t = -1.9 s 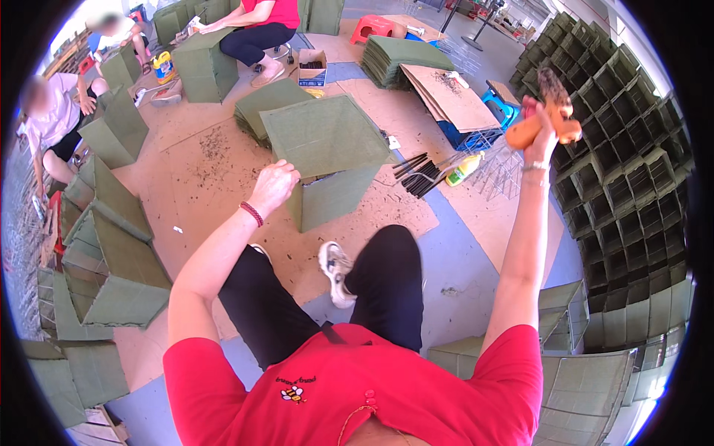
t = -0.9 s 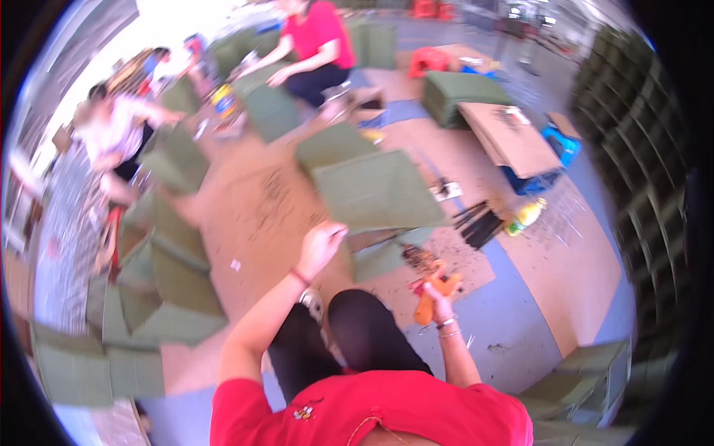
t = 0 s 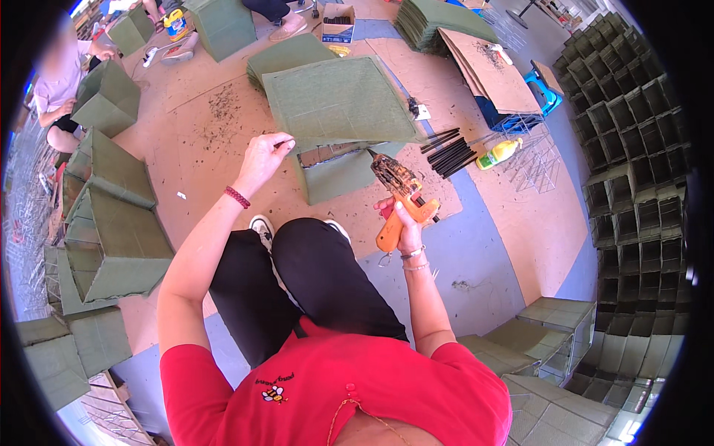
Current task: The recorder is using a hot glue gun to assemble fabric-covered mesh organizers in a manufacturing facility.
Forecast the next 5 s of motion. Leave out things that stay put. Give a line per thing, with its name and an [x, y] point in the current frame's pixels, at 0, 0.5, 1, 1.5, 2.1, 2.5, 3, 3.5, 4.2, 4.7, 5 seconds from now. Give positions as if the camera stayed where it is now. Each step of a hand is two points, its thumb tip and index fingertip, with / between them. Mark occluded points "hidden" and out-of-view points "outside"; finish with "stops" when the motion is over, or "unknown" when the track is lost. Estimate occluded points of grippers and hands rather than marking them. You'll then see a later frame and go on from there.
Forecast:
orange hot glue gun: [403, 198] [406, 195] [411, 193] [417, 191] [428, 190] [439, 190] [434, 189] stops
right hand: [398, 204]/[390, 200] [399, 199]/[392, 194] [405, 195]/[396, 196] [410, 192]/[403, 191] [422, 188]/[414, 189] [432, 188]/[424, 192] [426, 186]/[419, 188] stops

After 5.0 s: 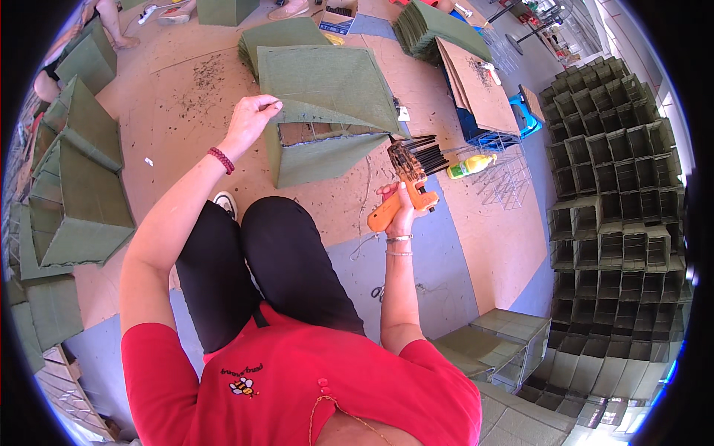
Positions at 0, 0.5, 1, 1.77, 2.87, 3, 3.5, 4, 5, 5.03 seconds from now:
orange hot glue gun: [408, 186] [406, 186] [400, 189] [403, 190] [411, 193] [411, 192] [409, 194] [406, 201] [404, 211] [413, 217]
right hand: [402, 183]/[395, 185] [406, 180]/[400, 181] [396, 182]/[389, 184] [391, 186]/[384, 188] [388, 186]/[383, 187] [390, 185]/[384, 186] [386, 186]/[378, 190] [374, 190]/[367, 193] [364, 224]/[353, 219] [372, 228]/[361, 222]

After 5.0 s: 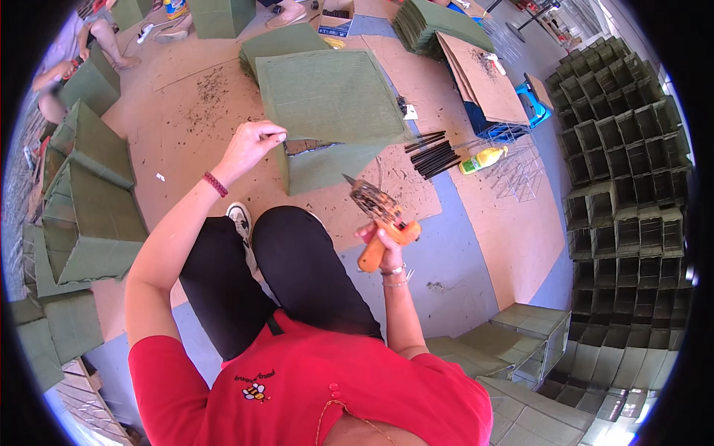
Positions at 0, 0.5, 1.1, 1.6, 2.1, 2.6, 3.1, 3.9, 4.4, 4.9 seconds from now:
orange hot glue gun: [385, 222] [426, 215] [399, 201] [384, 194] [377, 193] stops
green fabric organizer box with mesh cover: [329, 108] [328, 108] [336, 107] [336, 107] [313, 109] [315, 95] [336, 82] [337, 86] [341, 89] [345, 89]
left hand: [280, 137]/[282, 134] [273, 163]/[281, 158] [270, 171]/[282, 162] [267, 173]/[281, 165] [244, 171]/[259, 158] [301, 170]/[309, 181] [323, 150]/[336, 161] [321, 152]/[332, 162] [318, 152]/[328, 165] unknown
right hand: [379, 230]/[368, 226] [417, 224]/[408, 215] [371, 218]/[365, 213] [362, 215]/[371, 211] [341, 166]/[355, 157] [355, 176]/[355, 175] [349, 150]/[342, 157] [345, 151]/[340, 155] [357, 148]/[351, 154] [369, 150]/[362, 156]

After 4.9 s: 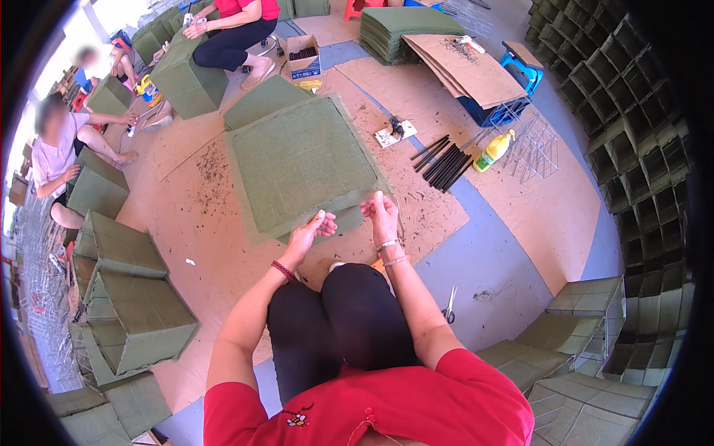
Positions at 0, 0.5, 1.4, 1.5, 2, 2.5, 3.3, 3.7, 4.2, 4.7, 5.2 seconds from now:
green fabric organizer box with mesh cover: [306, 167] [306, 165] [297, 173] [296, 173] [291, 173] [283, 173] [281, 180] [286, 179] [282, 183] [280, 184] [273, 185]
right hand: [370, 194]/[365, 202] [370, 188]/[364, 197] [362, 193]/[356, 202] [357, 194]/[353, 202] [352, 195]/[349, 204] [338, 202]/[336, 207] [336, 204]/[335, 211] [348, 195]/[349, 202] [322, 208]/[321, 212] [315, 215]/[314, 220] [306, 216]/[306, 221]

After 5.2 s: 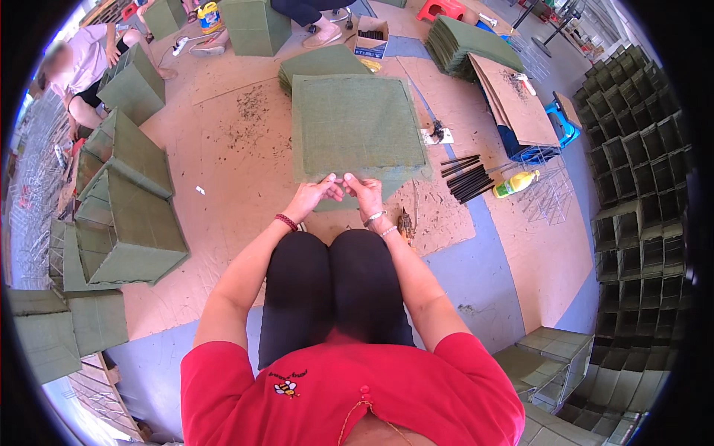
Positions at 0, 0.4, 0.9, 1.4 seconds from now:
left hand: [332, 176]/[341, 187] [320, 180]/[326, 185] [317, 176]/[322, 182] [315, 179]/[318, 184]
right hand: [346, 176]/[343, 181] [346, 207]/[346, 208] [329, 175]/[327, 179] [325, 178]/[323, 184]

